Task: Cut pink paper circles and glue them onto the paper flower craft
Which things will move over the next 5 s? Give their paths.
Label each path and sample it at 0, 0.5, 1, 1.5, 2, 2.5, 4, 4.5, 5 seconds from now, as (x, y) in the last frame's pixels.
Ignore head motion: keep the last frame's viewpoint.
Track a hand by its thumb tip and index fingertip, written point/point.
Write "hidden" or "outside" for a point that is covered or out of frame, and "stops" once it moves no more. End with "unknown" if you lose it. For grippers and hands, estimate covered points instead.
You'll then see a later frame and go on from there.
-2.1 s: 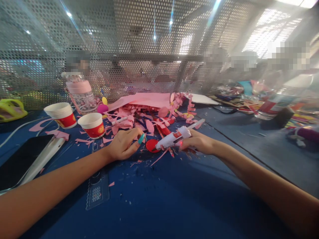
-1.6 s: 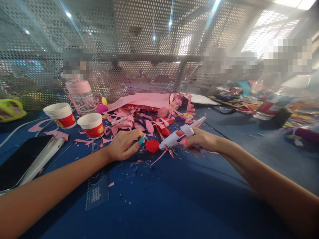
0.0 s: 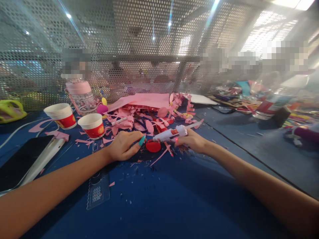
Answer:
right hand: (177, 142)/(177, 144) (181, 143)/(186, 145) (182, 141)/(181, 142) (182, 143)/(182, 146) (181, 143)/(180, 146) (181, 144)/(181, 147) (183, 144)/(185, 148) (183, 143)/(185, 148) (181, 142)/(185, 147)

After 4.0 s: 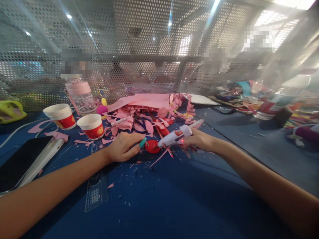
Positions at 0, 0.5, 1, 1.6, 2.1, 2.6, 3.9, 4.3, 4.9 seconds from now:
white hot glue gun: (177, 135) (177, 135) (177, 133) (175, 137) (178, 133) hidden hidden (196, 137) (196, 137)
pink paper flower craft with round base: (156, 127) (156, 127) (156, 127) (156, 127) (156, 127) (156, 127) (156, 127) (151, 119) (142, 123)
left hand: (140, 145)/(145, 145) (140, 145)/(145, 145) (140, 145)/(145, 145) (140, 145)/(145, 145) (140, 145)/(144, 145) (140, 146)/(144, 145) (135, 136)/(137, 138) (131, 131)/(133, 130) (137, 131)/(142, 119)

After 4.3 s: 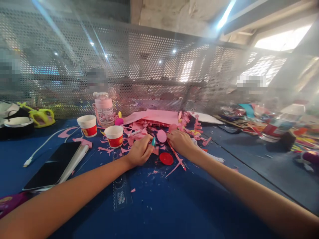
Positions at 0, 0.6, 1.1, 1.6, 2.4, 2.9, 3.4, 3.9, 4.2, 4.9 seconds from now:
pink paper flower craft with round base: (165, 134) (161, 138) (166, 142) (167, 140) (173, 137) (172, 144) (170, 147) stops
left hand: (153, 144)/(154, 142) (159, 144)/(160, 134) (163, 149)/(163, 144) (162, 145)/(161, 141) (161, 144)/(161, 135) (148, 145)/(157, 138) (147, 146)/(156, 143) stops
right hand: (170, 139)/(166, 137) (168, 139)/(160, 137) (170, 145)/(162, 140) (169, 139)/(171, 134) (175, 136)/(172, 136) (173, 144)/(168, 141) (170, 145)/(167, 145) stops

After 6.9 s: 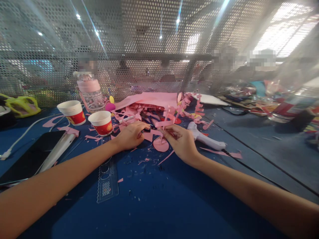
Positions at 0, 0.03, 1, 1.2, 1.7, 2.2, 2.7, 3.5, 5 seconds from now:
left hand: (141, 134)/(151, 128) (141, 134)/(151, 128) (140, 145)/(150, 148) (139, 145)/(151, 147) (141, 144)/(153, 144) (143, 147)/(157, 148) (146, 152)/(161, 152) (144, 151)/(158, 150) (146, 154)/(161, 153)

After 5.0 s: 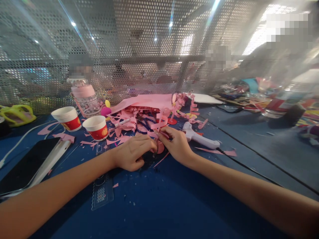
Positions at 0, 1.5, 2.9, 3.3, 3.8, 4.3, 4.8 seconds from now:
left hand: (140, 157)/(155, 155) (141, 157)/(157, 151) (145, 150)/(159, 131) (143, 150)/(160, 131) (140, 151)/(160, 132) stops
right hand: (158, 133)/(160, 138) (156, 135)/(156, 135) (173, 140)/(174, 140) (171, 139)/(166, 140) (173, 133)/(166, 139) (174, 133)/(168, 143) (173, 133)/(166, 141)

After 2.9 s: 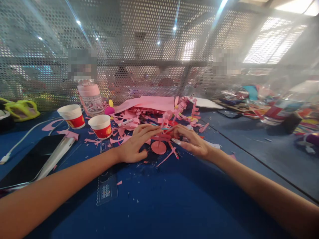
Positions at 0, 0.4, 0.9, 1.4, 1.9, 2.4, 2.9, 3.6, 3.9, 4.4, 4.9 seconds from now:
right hand: (177, 141)/(178, 142) (176, 140)/(169, 141) (177, 135)/(169, 140) (178, 135)/(172, 144) (178, 135)/(170, 143) (178, 138)/(172, 146) (177, 136)/(171, 144) (181, 136)/(175, 146) (178, 139)/(173, 149) (179, 140)/(177, 151) unknown

